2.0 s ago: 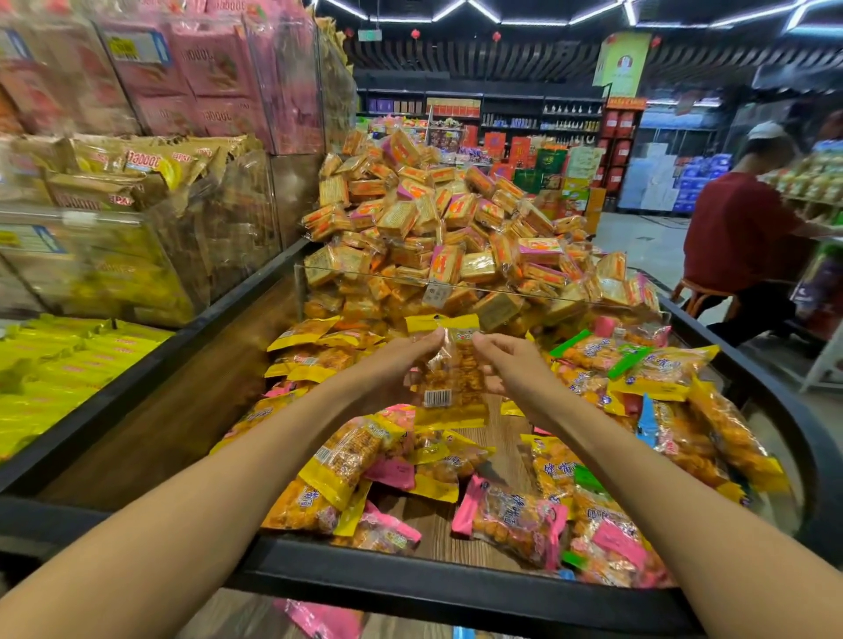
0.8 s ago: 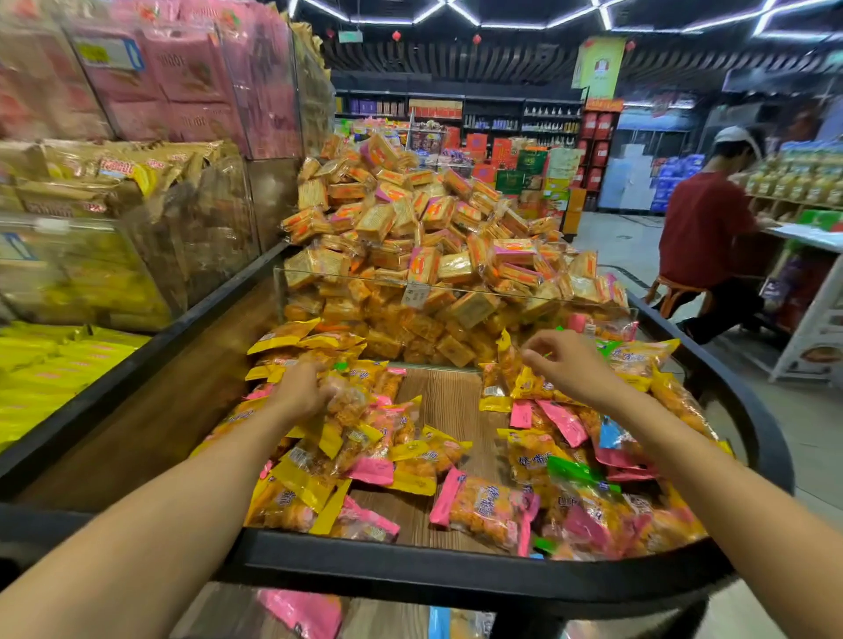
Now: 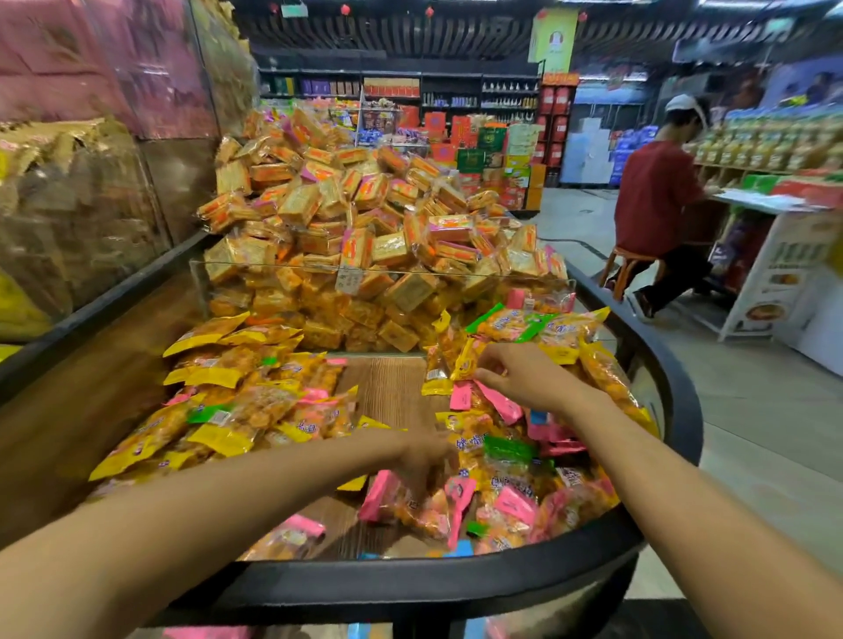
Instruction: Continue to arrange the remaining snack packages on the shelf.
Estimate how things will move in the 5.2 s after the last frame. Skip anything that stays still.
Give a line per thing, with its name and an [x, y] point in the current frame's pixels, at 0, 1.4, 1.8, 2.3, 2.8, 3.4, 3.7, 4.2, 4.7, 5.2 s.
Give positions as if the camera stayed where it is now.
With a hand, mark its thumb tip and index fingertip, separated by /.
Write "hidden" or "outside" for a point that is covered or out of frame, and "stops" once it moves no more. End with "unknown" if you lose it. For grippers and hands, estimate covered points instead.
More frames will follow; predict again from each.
pink-edged snack packet: [416, 505] [290, 378] [297, 380] [285, 362] [317, 325] [314, 326] [326, 321] [274, 343] [319, 370] [309, 376]
left hand: [419, 501]/[447, 465] [308, 322]/[315, 342] [297, 314]/[307, 344] [273, 300]/[284, 319] [316, 371]/[314, 348] [309, 377]/[307, 338] [310, 336]/[301, 316] [295, 313]/[312, 339] [313, 320]/[329, 353] [301, 316]/[320, 329]
right hand: [472, 368]/[480, 368] [338, 320]/[339, 347] [338, 317]/[337, 345] [297, 370]/[301, 358] [332, 377]/[329, 342] [329, 377]/[329, 337] [339, 369]/[349, 329] [295, 372]/[305, 336] [344, 324]/[340, 337] [333, 318]/[328, 334]

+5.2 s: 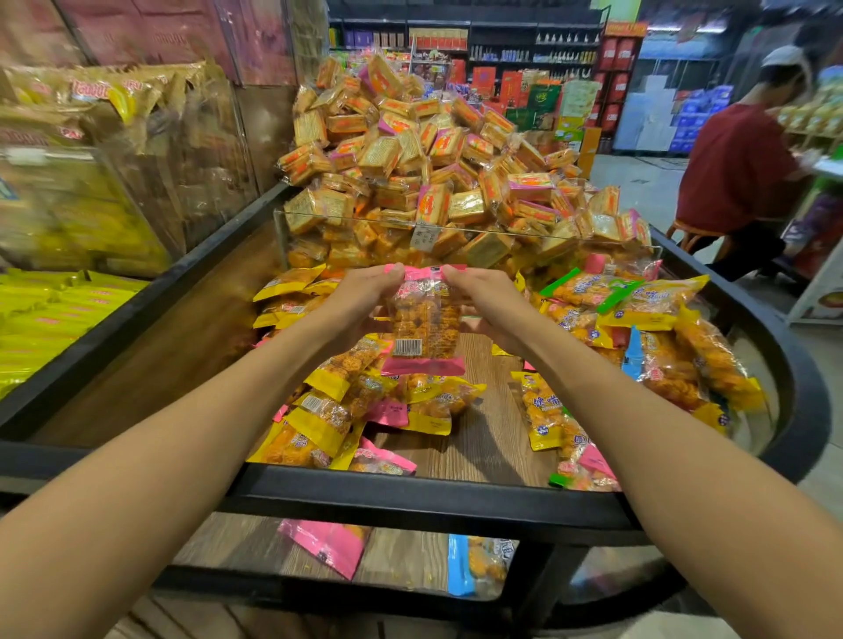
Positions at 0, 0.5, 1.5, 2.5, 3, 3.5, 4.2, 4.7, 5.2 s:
pink-edged snack packet: [424, 320] [415, 302] [325, 307] [289, 375] stops
yellow-edged snack packet: [541, 410] [541, 410] [541, 410] [541, 410] [546, 415] [461, 334] [436, 328] [423, 325] [429, 283]
left hand: [408, 264]/[426, 278] [405, 247]/[416, 280] [317, 307]/[308, 293] [531, 368]/[531, 371] [538, 392]/[532, 379] [443, 310]/[437, 298] [420, 276]/[423, 292] [408, 268]/[417, 281] [426, 296]/[413, 281]
right hand: [438, 268]/[430, 284] [432, 349]/[417, 314] [497, 303]/[498, 277] [589, 314]/[581, 297] [582, 309]/[580, 291] [540, 290]/[538, 278] [454, 271]/[449, 287] [444, 271]/[437, 284] [442, 335]/[431, 307]

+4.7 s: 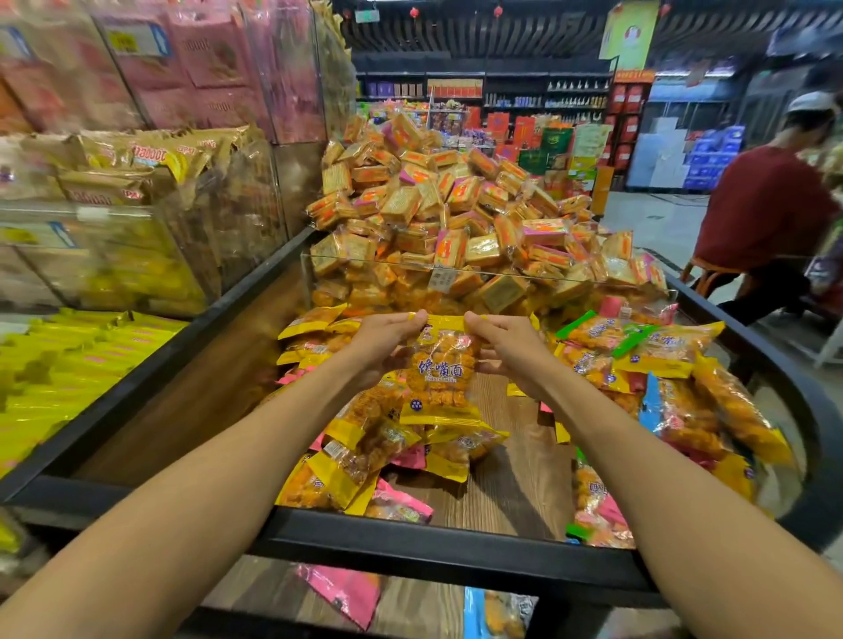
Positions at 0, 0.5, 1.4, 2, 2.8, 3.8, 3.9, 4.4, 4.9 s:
yellow-edged snack packet: [441, 369] [448, 329] [439, 332] [453, 352] [449, 318] [364, 377] [365, 382] [351, 381] [351, 381]
left hand: [428, 313]/[435, 325] [445, 341]/[431, 325] [430, 311]/[442, 320] [439, 297]/[453, 318] [438, 349]/[436, 320] [353, 370]/[337, 354] [354, 369]/[338, 362] [493, 369]/[483, 373] [608, 466]/[585, 453]
right hand: [462, 317]/[455, 329] [460, 379]/[449, 351] [465, 308]/[466, 308] [476, 297]/[474, 322] [451, 364]/[454, 323] [570, 361]/[586, 377] [591, 373]/[601, 387] [602, 379]/[608, 390] [615, 367]/[613, 374]

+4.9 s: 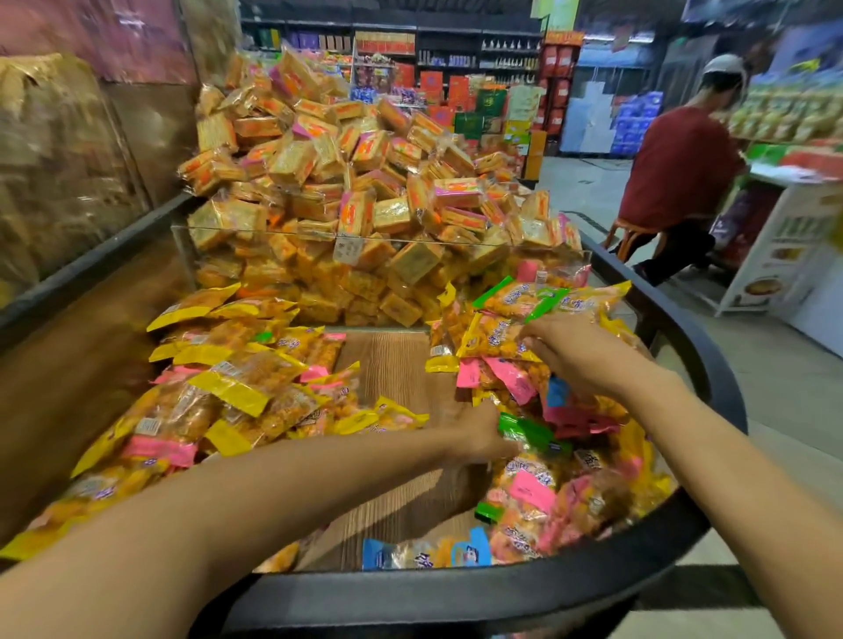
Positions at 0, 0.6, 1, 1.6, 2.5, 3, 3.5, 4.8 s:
green-edged snack packet: [518, 464] [373, 390] [283, 371] [315, 384] [297, 347] [314, 321] [285, 317] [290, 342]
left hand: [520, 440]/[498, 428] [371, 363]/[363, 357] [301, 340]/[290, 331] [323, 338]/[330, 331] [282, 289]/[274, 313] [321, 383]/[302, 337] [314, 289]/[333, 308] [295, 291]/[313, 313]
right hand: [523, 337]/[523, 344] [474, 338]/[472, 321] [324, 356]/[337, 305] [359, 327]/[363, 328] [353, 401]/[337, 352] [350, 383]/[360, 329] [301, 385]/[312, 309] [324, 379]/[327, 350]

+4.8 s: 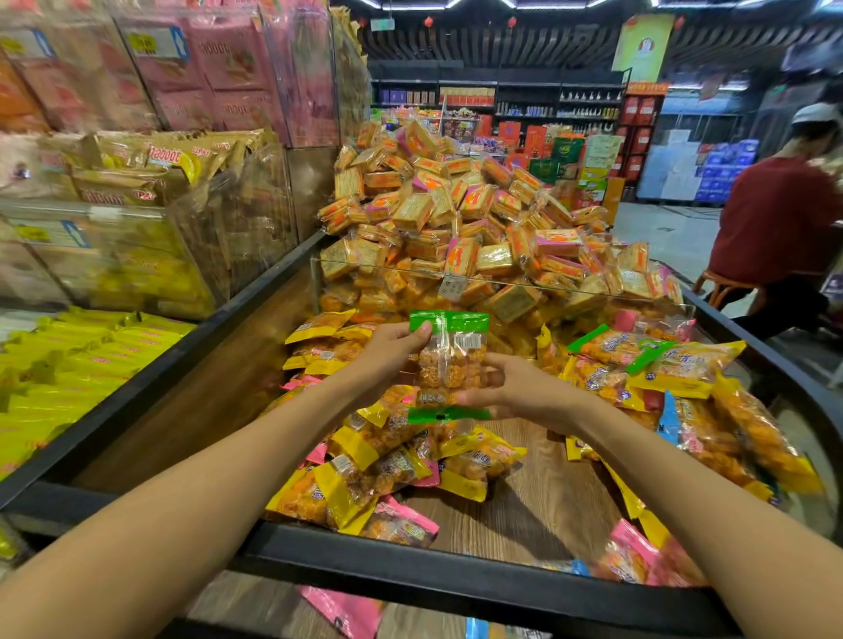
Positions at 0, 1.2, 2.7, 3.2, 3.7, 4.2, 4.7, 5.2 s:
green-edged snack packet: [449, 366] [439, 348] [352, 362] stops
blue-edged snack packet: hidden hidden [527, 571] [537, 551] [464, 398] [448, 391] [452, 386] [445, 367]
left hand: [434, 323]/[446, 343] [441, 357]/[424, 347] [577, 561]/[551, 558] [569, 541]/[541, 530] [479, 365]/[442, 369] [462, 354]/[441, 371] [445, 330]/[452, 348] [427, 310]/[439, 324]
right hand: [455, 401]/[455, 377] [467, 388]/[467, 372] [611, 397]/[602, 376] [597, 406]/[591, 394] [527, 354]/[524, 359] [469, 334]/[465, 353] [471, 330]/[462, 340] [451, 348]/[454, 340]

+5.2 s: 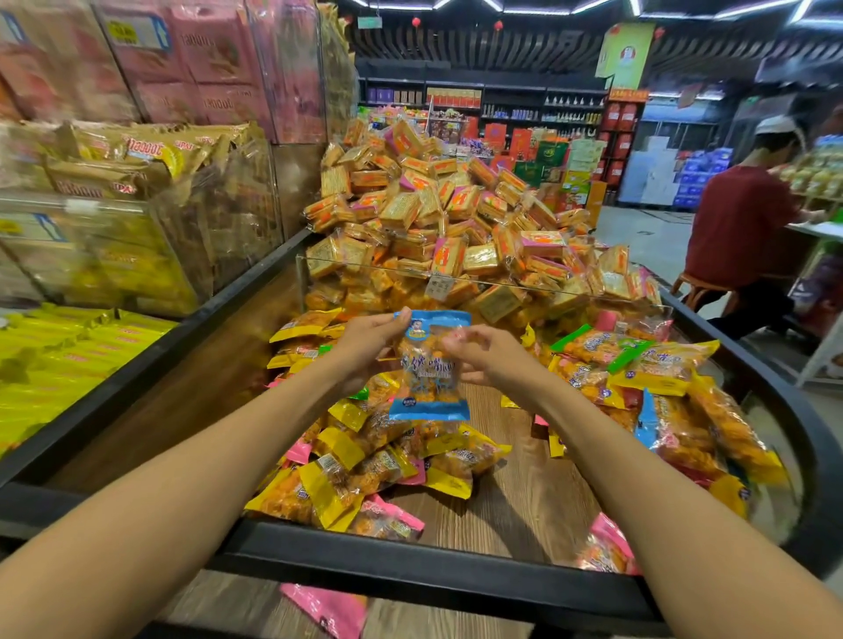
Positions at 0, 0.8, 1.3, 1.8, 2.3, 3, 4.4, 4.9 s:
blue-edged snack packet: [432, 365] [437, 333] [410, 334] [442, 354] [433, 360] [434, 330] [364, 375] [440, 391]
left hand: [414, 309]/[426, 322] [426, 387]/[428, 345] [416, 308]/[425, 321] [440, 316]/[455, 335] [412, 303]/[428, 318] [429, 371]/[420, 325] [348, 349]/[331, 341] [587, 486]/[558, 502]
right hand: [437, 347]/[441, 339] [440, 377]/[440, 338] [401, 370]/[408, 323] [462, 307]/[467, 338] [470, 309]/[451, 327] [445, 379]/[444, 352] [584, 394]/[576, 385] [616, 398]/[604, 389]

